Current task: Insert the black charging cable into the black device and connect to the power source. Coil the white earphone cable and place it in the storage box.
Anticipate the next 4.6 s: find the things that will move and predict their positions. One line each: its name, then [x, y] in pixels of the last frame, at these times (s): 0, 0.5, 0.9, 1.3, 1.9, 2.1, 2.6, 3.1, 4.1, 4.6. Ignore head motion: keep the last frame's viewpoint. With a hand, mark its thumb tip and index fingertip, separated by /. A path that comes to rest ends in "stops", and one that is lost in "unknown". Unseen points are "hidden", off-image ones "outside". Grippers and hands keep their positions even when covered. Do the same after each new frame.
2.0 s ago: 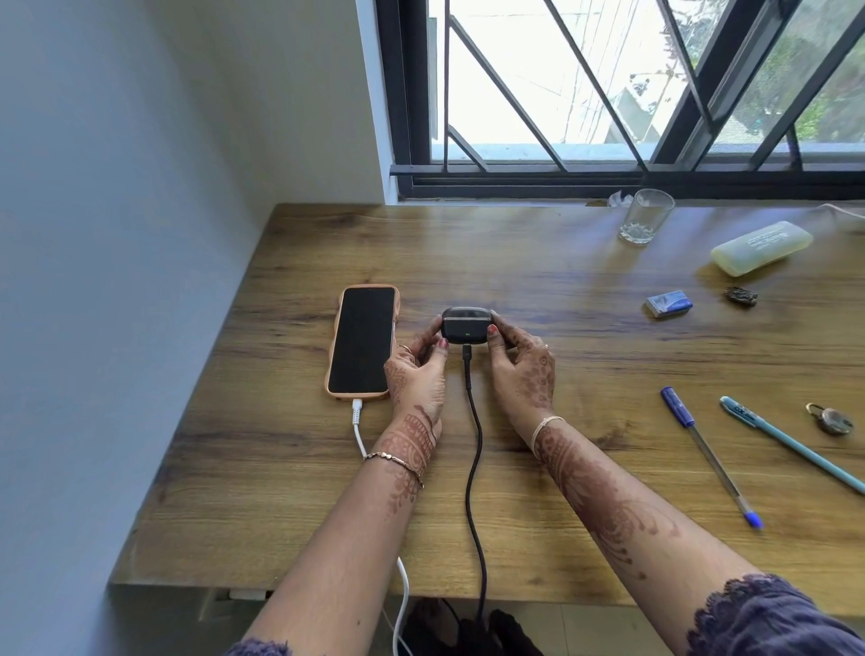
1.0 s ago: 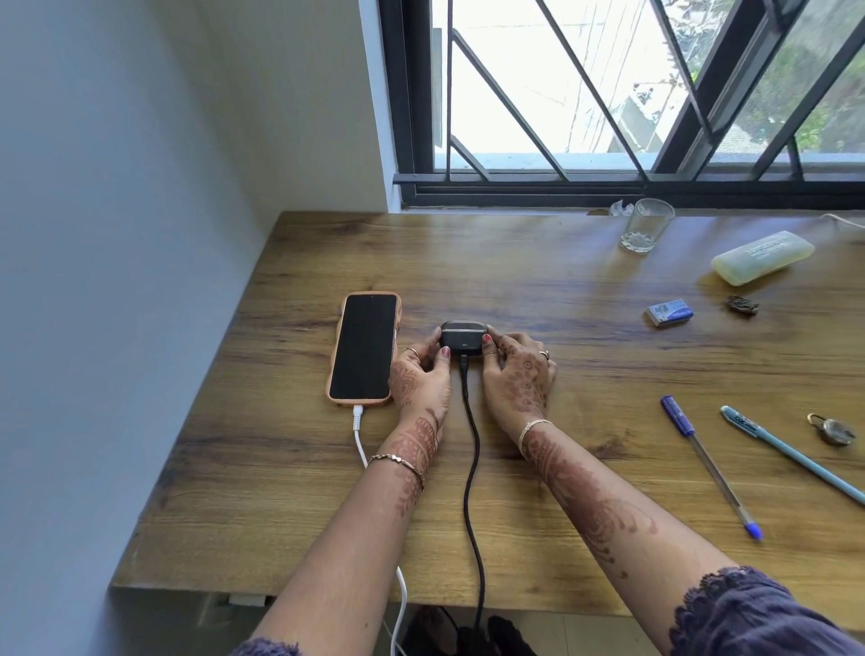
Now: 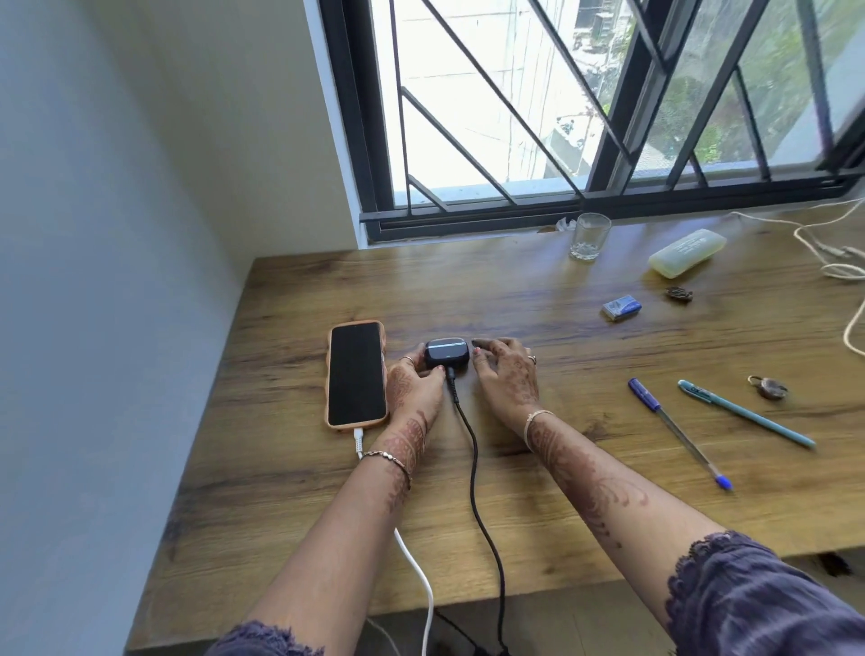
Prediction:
white cable: [852, 325] [852, 325] [852, 325] [852, 325] [835, 357] [824, 351] [831, 330] [864, 288] [809, 263] [811, 229]
left hand: [440, 370]/[425, 345] [535, 343]/[531, 321] [790, 378]/[778, 351] outside outside outside/[862, 325] outside outside outside outside
right hand: [477, 350]/[475, 341] [584, 365]/[575, 335] [826, 396]/[810, 359] outside outside outside outside outside outside outside

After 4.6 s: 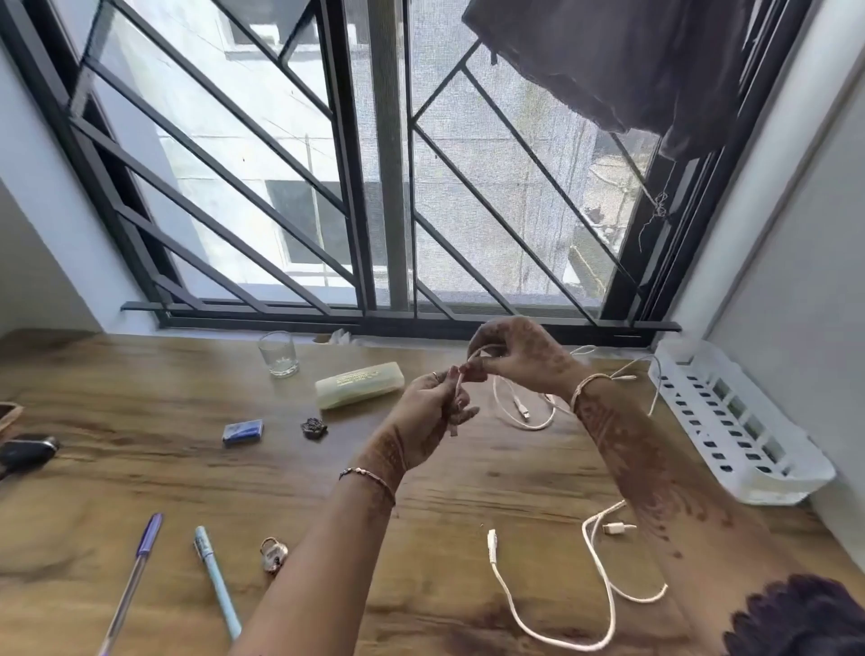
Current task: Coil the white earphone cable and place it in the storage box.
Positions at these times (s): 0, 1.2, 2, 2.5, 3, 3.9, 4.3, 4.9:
white cable: [466, 379] [505, 369] [485, 388] [493, 377] [479, 351] [492, 373] [470, 375] [488, 390]
left hand: [459, 372]/[482, 380] [498, 349]/[526, 362] [474, 340]/[491, 355] [476, 341]/[497, 376] [445, 318]/[478, 317] [467, 334]/[496, 369] [447, 334]/[473, 346] [487, 354]/[501, 412]
right hand: [462, 373]/[468, 363] [506, 323]/[513, 336] [486, 398]/[492, 419] [492, 342]/[500, 355] [498, 356]/[502, 366] [496, 351]/[496, 359] [485, 413]/[474, 422] [490, 390]/[497, 387]

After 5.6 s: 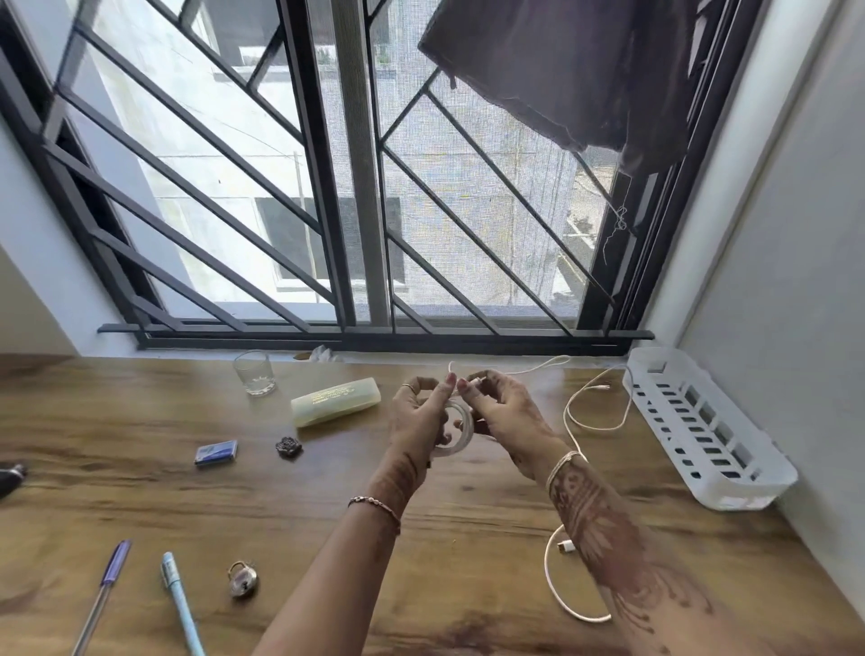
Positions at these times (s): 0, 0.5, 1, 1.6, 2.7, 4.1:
white cable: [453, 425] [449, 427] [454, 424] [456, 428] [453, 434] [523, 424]
left hand: [453, 376]/[447, 392] [442, 382]/[444, 386] [458, 380]/[457, 399] [449, 385]/[452, 411] [438, 403]/[449, 418] [522, 400]/[529, 395]
right hand: [455, 382]/[458, 391] [448, 432]/[464, 371] [452, 415]/[455, 434] [450, 413]/[452, 403] [473, 417]/[474, 421] [524, 404]/[527, 393]

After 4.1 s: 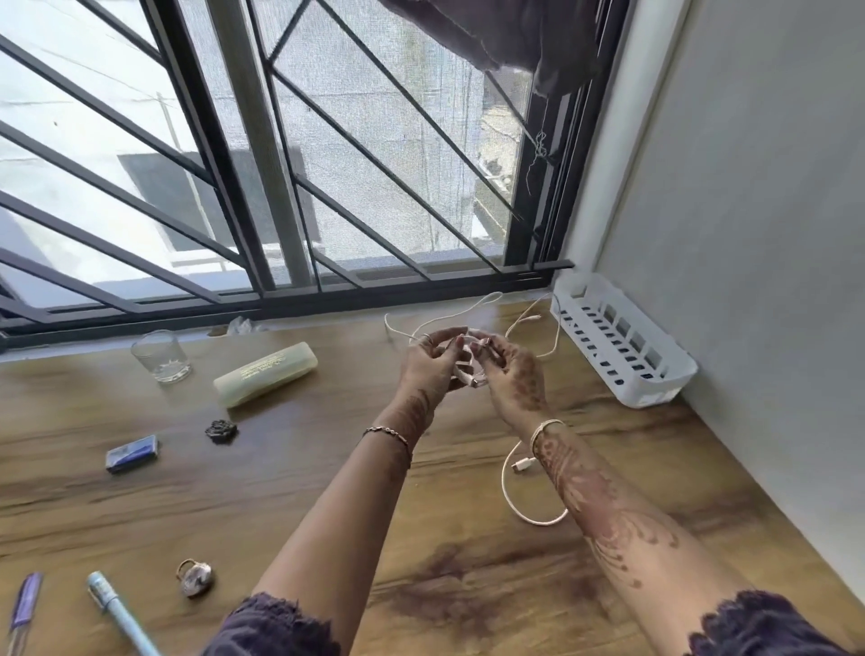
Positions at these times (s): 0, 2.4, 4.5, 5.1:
white cable: [469, 363] hidden [569, 321] [569, 321]
white cable: [514, 460] [509, 442] [567, 479] [476, 404]
left hand: [465, 339]/[471, 334] [523, 374]/[504, 368] [543, 436]/[537, 436] [452, 315]/[464, 299]

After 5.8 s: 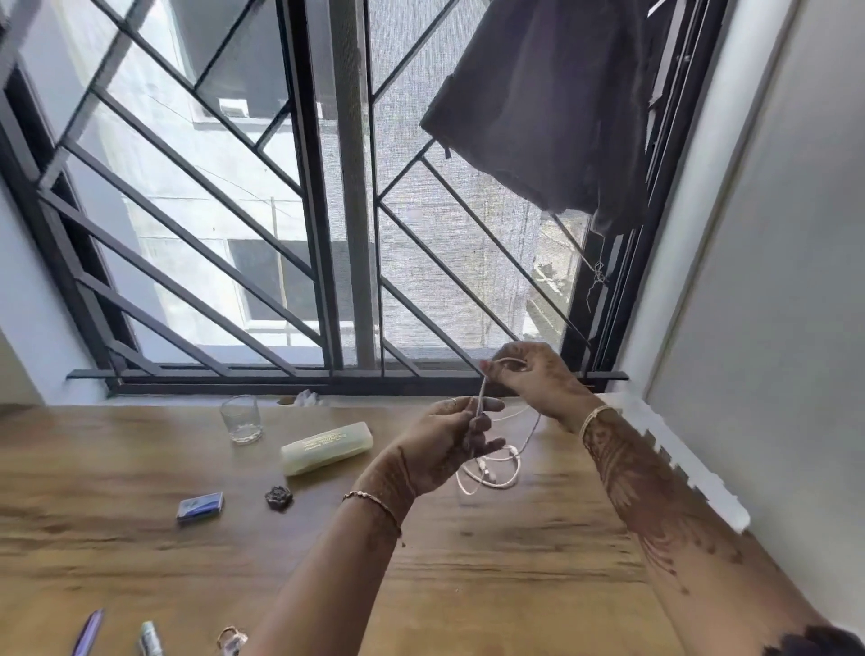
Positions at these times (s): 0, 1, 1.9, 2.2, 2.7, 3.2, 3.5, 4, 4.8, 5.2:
white cable: [482, 399] [472, 396] [468, 402] [471, 399] [451, 397] [475, 406] [465, 419] [446, 398] [474, 423] [469, 432]
left hand: [478, 404]/[500, 409] [474, 379]/[490, 393] [462, 368]/[481, 388] [464, 366]/[483, 387] [437, 357]/[462, 369] [471, 390]/[484, 418] [458, 374]/[472, 409] [421, 371]/[439, 382] [463, 395]/[468, 431] [466, 387]/[469, 424]
right hand: [476, 363]/[486, 377] [467, 354]/[479, 372] [472, 362]/[482, 380] [471, 356]/[480, 374] [466, 414]/[458, 428] [469, 405]/[479, 415] [470, 390]/[476, 397] [463, 419]/[455, 430] [477, 413]/[466, 418] [478, 399]/[473, 398]

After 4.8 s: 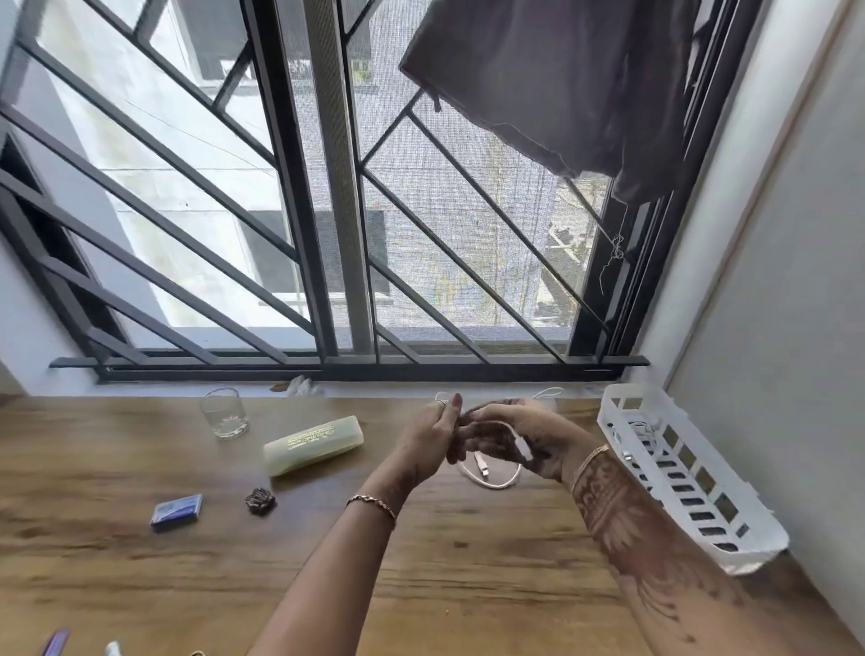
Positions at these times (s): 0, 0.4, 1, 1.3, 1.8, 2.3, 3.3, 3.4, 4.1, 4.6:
white cable: [470, 427] [465, 439] [442, 422] [451, 422] [448, 423] [447, 425] [449, 426] [450, 424] [459, 428] [461, 426]
left hand: [459, 394]/[464, 436] [460, 388]/[463, 432] [432, 381]/[457, 413] [446, 381]/[462, 411] [441, 385]/[460, 409] [440, 385]/[460, 414] [438, 382]/[449, 397] [444, 388]/[450, 399] [446, 397]/[453, 408] [440, 392]/[454, 405]
right hand: [474, 417]/[461, 423] [475, 399]/[470, 399] [447, 416]/[438, 423] [450, 430]/[442, 414] [455, 428]/[438, 413] [455, 436]/[432, 425] [443, 430]/[461, 405] [449, 417]/[463, 405] [476, 408]/[481, 409] [475, 414]/[463, 421]

